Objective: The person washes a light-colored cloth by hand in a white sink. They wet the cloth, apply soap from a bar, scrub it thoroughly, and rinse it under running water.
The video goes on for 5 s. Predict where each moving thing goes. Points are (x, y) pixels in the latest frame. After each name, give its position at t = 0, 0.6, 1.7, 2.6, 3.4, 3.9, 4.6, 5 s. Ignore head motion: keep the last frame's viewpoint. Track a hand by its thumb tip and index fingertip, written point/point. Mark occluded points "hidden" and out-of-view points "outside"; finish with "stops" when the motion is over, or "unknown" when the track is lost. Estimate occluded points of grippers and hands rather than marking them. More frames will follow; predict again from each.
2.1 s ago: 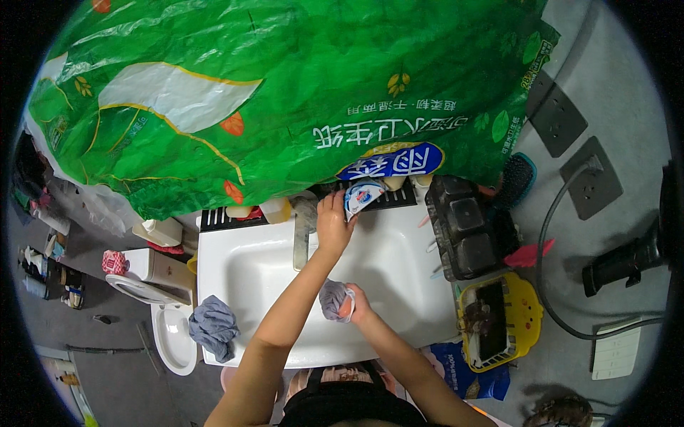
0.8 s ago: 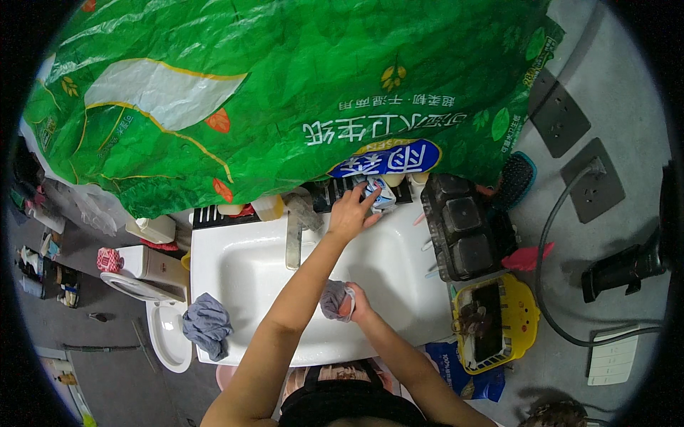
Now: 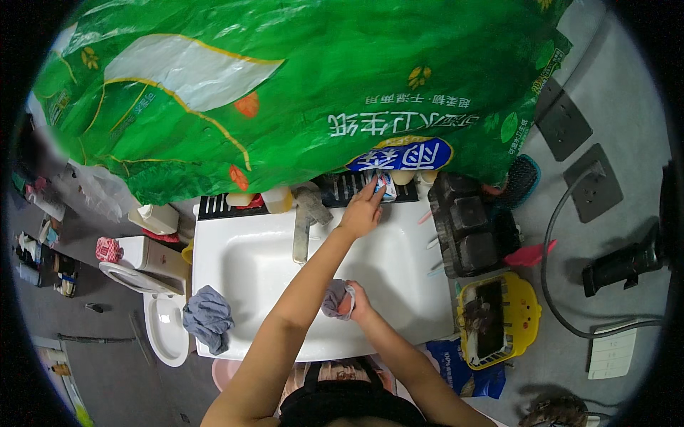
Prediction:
light lavender cloth: (335, 298) (309, 286) (317, 281) (308, 285) (317, 284) (328, 299) (294, 299) (293, 296)
pink soap bar: (345, 303) (318, 293) hidden hidden hidden hidden hidden hidden
left hand: (377, 208)/(383, 189) (299, 280)/(298, 272) (319, 283)/(313, 273) (303, 272)/(305, 268) (313, 284)/(302, 269) (323, 269)/(323, 244) (293, 287)/(298, 286) (291, 288)/(291, 283)
right hand: (346, 280)/(330, 284) (325, 270)/(306, 273) (321, 263)/(310, 269) (312, 272)/(305, 274) (319, 269)/(305, 270) (332, 271)/(321, 270) (304, 292)/(293, 291) (301, 292)/(289, 292)

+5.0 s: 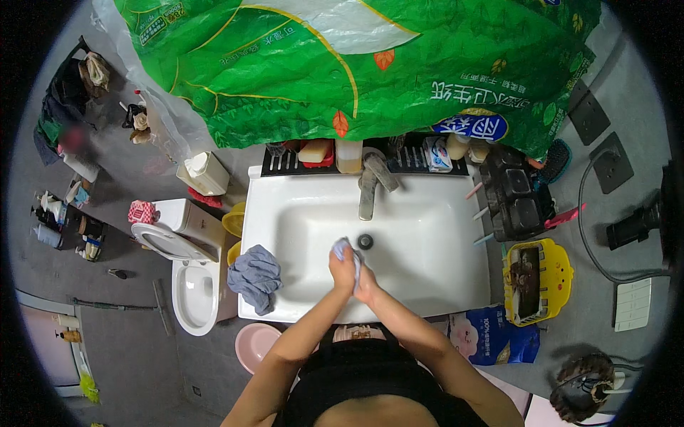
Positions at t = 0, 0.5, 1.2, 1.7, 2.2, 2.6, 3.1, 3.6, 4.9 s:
light lavender cloth: (349, 257) (360, 264) (352, 261) (362, 258) (337, 250) (346, 257) (361, 252) (334, 249) (337, 248)
pink soap bar: hidden hidden hidden hidden hidden hidden hidden (408, 198) (414, 151)
left hand: (349, 249)/(348, 245) (362, 271)/(354, 252) (352, 254)/(350, 245) (359, 258)/(358, 240) (330, 237)/(342, 237) (339, 240)/(353, 235) (363, 253)/(361, 240) (321, 241)/(328, 237) (314, 245)/(326, 228)
right hand: (358, 253)/(345, 254) (365, 246)/(351, 248) (361, 247)/(347, 250) (365, 238)/(354, 242) (346, 255)/(349, 248) (360, 241)/(367, 240) (375, 237)/(365, 237) (414, 187)/(406, 189) (365, 241)/(356, 236)

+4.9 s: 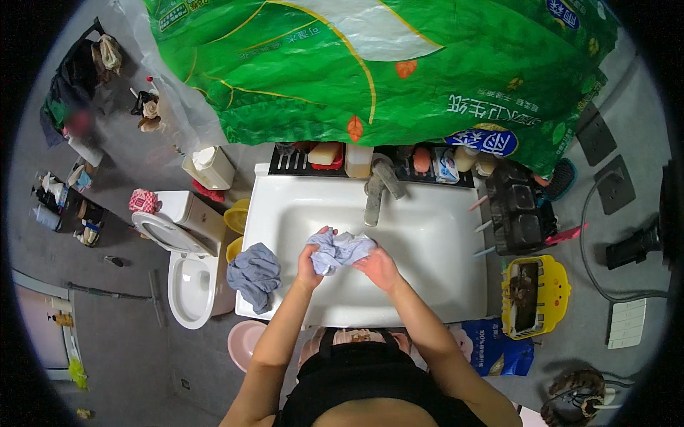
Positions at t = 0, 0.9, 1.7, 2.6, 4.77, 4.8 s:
light lavender cloth: (340, 251) (339, 272) (333, 278) (359, 272) (355, 254) (357, 249)
left hand: (317, 246)/(330, 230) (371, 255)/(365, 259) (376, 260)/(368, 267) (358, 232)/(353, 246) (375, 247)/(370, 255) (375, 246)/(369, 255)
right hand: (368, 246)/(360, 240) (356, 234)/(351, 242) (366, 237)/(359, 244) (363, 241)/(354, 244) stops

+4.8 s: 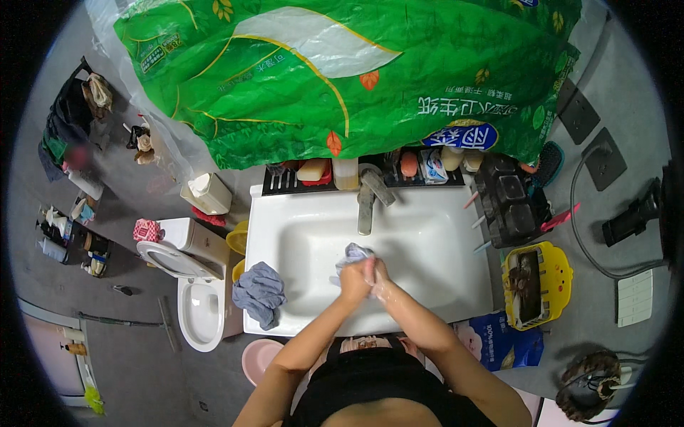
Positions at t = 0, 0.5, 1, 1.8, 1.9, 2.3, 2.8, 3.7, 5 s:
light lavender cloth: (352, 259) (366, 264) (360, 280) (347, 266) (363, 283) (357, 270) (343, 264) (349, 267) (337, 285)
left hand: (368, 255)/(364, 265) (379, 272)/(375, 277) (361, 248)/(355, 259) (374, 255)/(370, 266) (361, 244)/(360, 258) (349, 247)/(350, 248) (375, 255)/(368, 265) (334, 246)/(343, 242) (343, 266)/(343, 266)
right hand: (359, 255)/(350, 259) (373, 247)/(368, 256) (364, 253)/(352, 255) (364, 257)/(355, 261) (366, 254)/(355, 259) (371, 248)/(359, 252) (364, 251)/(350, 255) (364, 251)/(360, 254) (354, 262)/(357, 273)

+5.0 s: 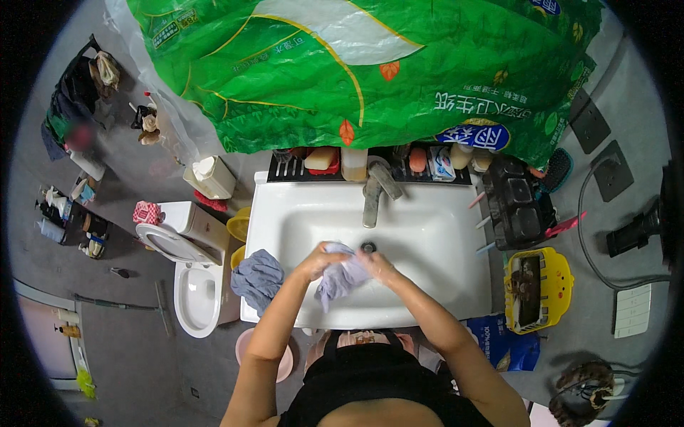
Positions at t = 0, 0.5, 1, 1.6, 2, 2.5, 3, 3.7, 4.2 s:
light lavender cloth: (340, 275) (351, 266) (348, 268) (360, 263) (348, 262) (342, 271) (354, 260) (329, 275) (342, 261)
left hand: (348, 256)/(348, 257) (362, 252)/(360, 257) (337, 226)/(341, 238) (334, 259)/(336, 257) (341, 243)/(339, 244) (373, 255)/(369, 263) (351, 238)/(349, 253) (364, 250)/(360, 261) (369, 250)/(364, 260)
right hand: (359, 253)/(361, 265) (352, 244)/(344, 253) (348, 247)/(340, 253) (373, 236)/(362, 241) (367, 237)/(357, 239) (355, 240)/(347, 249) (363, 247)/(359, 246) (353, 242)/(342, 247) (357, 241)/(352, 249)

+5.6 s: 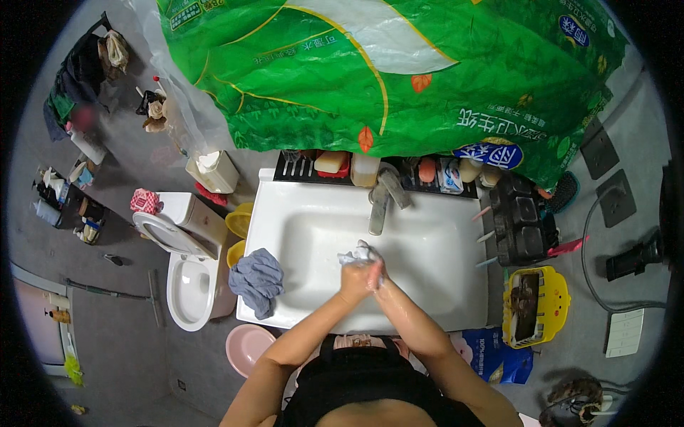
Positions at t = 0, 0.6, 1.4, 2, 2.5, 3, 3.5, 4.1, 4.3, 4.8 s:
light lavender cloth: (358, 256) (362, 266) (367, 257) (358, 273) (366, 265) (348, 266) (362, 276) (356, 277) (364, 286) (361, 282)
left hand: (370, 252)/(365, 267) (352, 232)/(353, 239) (381, 250)/(372, 262) (356, 231)/(350, 245) (375, 254)/(366, 258) (381, 257)/(375, 265) (364, 241)/(355, 257) (398, 273)/(391, 277) (383, 262)/(376, 270) (336, 236)/(334, 244)
right hand: (365, 250)/(357, 252) (380, 239)/(367, 243) (371, 241)/(359, 249) (371, 237)/(360, 242) (374, 240)/(365, 247) (371, 247)/(359, 252) (381, 243)/(372, 249) (377, 252)/(368, 252) (367, 254)/(357, 254) (373, 255)/(358, 254)

